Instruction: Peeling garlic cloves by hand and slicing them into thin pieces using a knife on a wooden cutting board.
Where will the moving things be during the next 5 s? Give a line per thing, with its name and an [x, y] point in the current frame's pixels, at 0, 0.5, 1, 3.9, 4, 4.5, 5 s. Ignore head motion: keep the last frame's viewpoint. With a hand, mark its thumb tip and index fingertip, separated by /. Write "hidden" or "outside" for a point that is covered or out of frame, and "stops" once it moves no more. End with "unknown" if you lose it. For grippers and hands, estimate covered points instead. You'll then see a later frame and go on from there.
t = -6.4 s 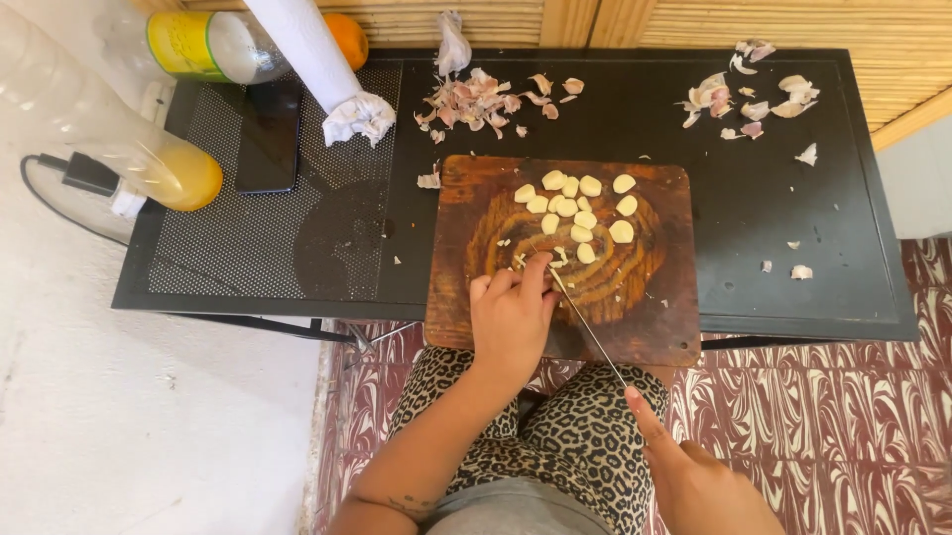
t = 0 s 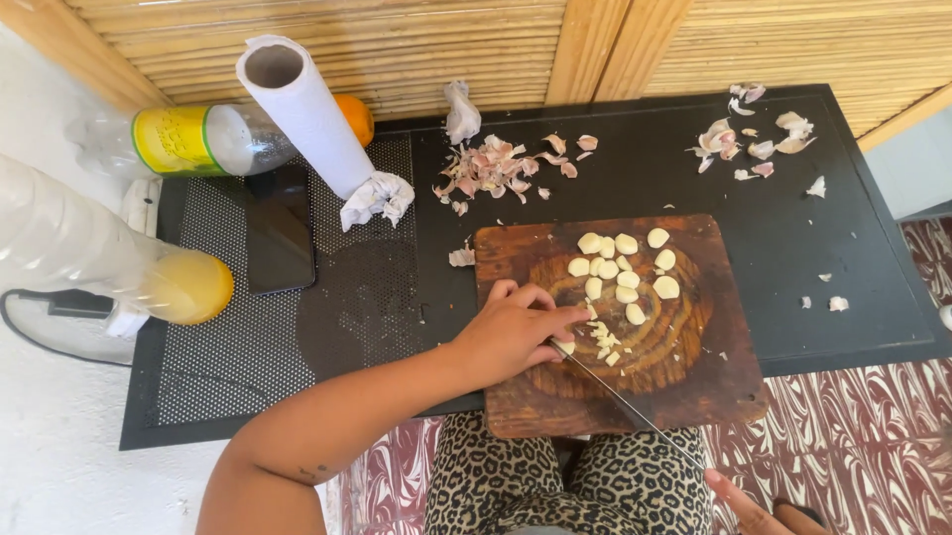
long kitchen knife: hidden [646, 418] [647, 424] [707, 416] [670, 410] [627, 409] [622, 400]
peeled garlic piece: [565, 346] [562, 348] [564, 349] [574, 354] [576, 346] stops
left hand: [562, 362]/[582, 316] [558, 359]/[589, 316] [560, 358]/[590, 317] [576, 367]/[568, 346] [581, 356]/[569, 339] [587, 357]/[566, 343] [582, 357]/[558, 353]

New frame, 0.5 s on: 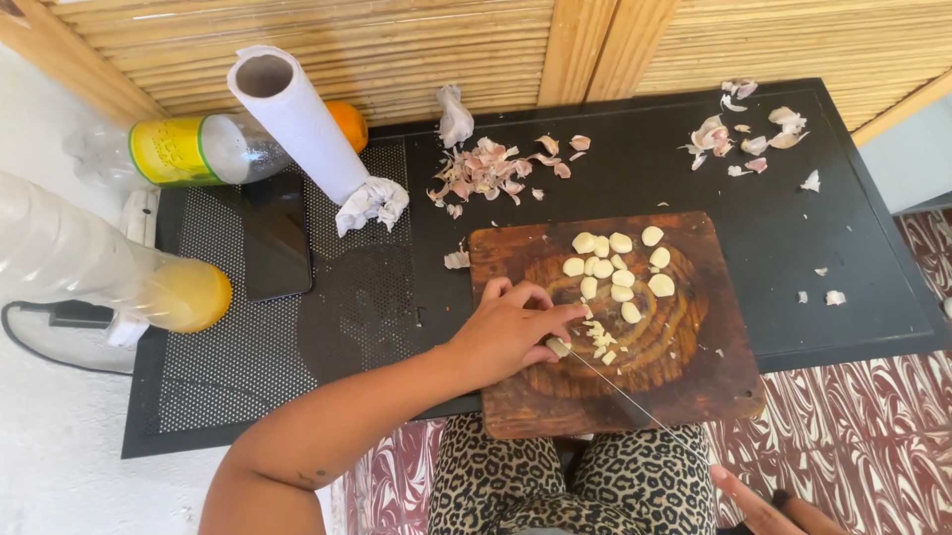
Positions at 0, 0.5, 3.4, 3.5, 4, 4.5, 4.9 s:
long kitchen knife: [646, 415] [647, 421] [707, 412] [670, 406] [627, 406] [622, 397] [614, 402]
peeled garlic piece: [559, 346] [561, 346] [571, 352] [572, 344] stops
left hand: [555, 357]/[585, 314] [557, 356]/[586, 314] [574, 364]/[565, 344] [578, 353]/[565, 337] [584, 354]/[563, 340] [579, 355]/[555, 351] [574, 350]/[548, 351]
right hand: [719, 534]/[719, 475] outside/[709, 476] outside/[745, 468] outside/[707, 462] outside/[675, 473] outside/[662, 462] outside/[654, 496]

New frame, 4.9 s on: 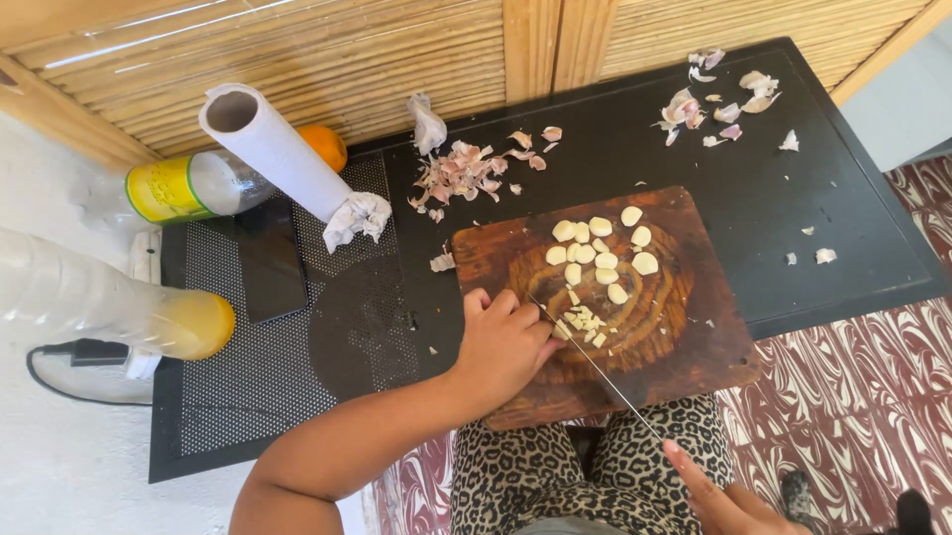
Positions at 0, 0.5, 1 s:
right hand: [709, 514]/[658, 476] outside/[670, 456] [681, 527]/[663, 445]

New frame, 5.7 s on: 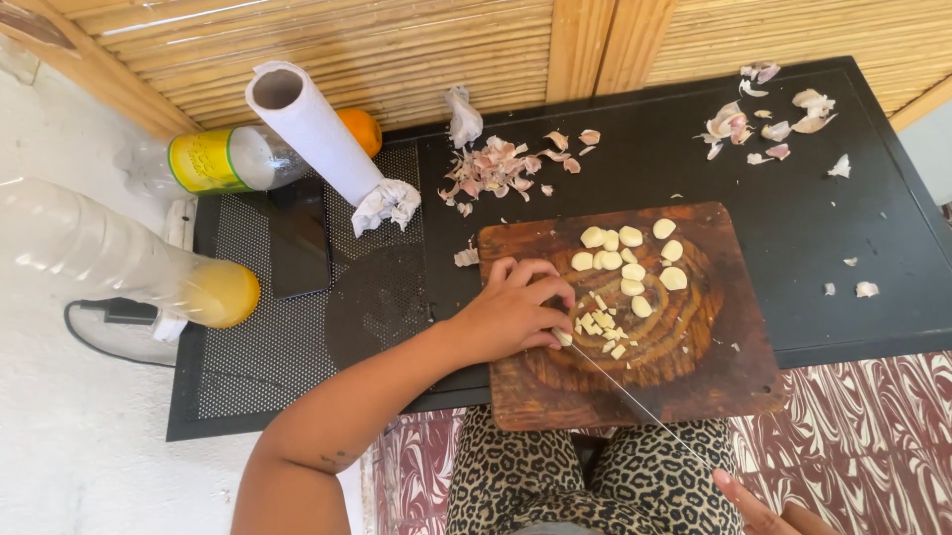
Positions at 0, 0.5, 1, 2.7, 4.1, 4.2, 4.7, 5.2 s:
long kitchen knife: hidden hidden [656, 417] hidden [622, 402] [621, 402] [622, 402] [613, 404]

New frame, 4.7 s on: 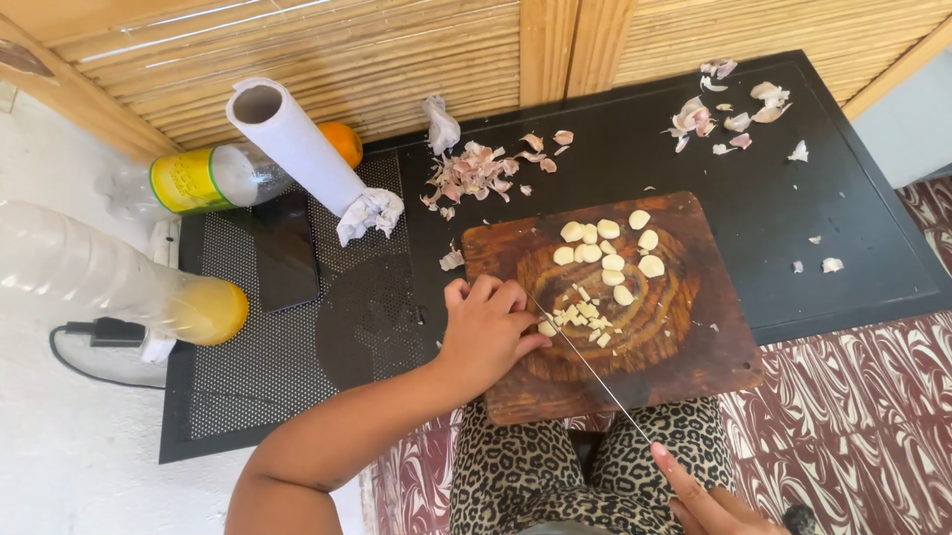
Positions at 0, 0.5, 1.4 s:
right hand: [670, 522]/[653, 455] [641, 534]/[637, 449] [656, 507]/[644, 432]

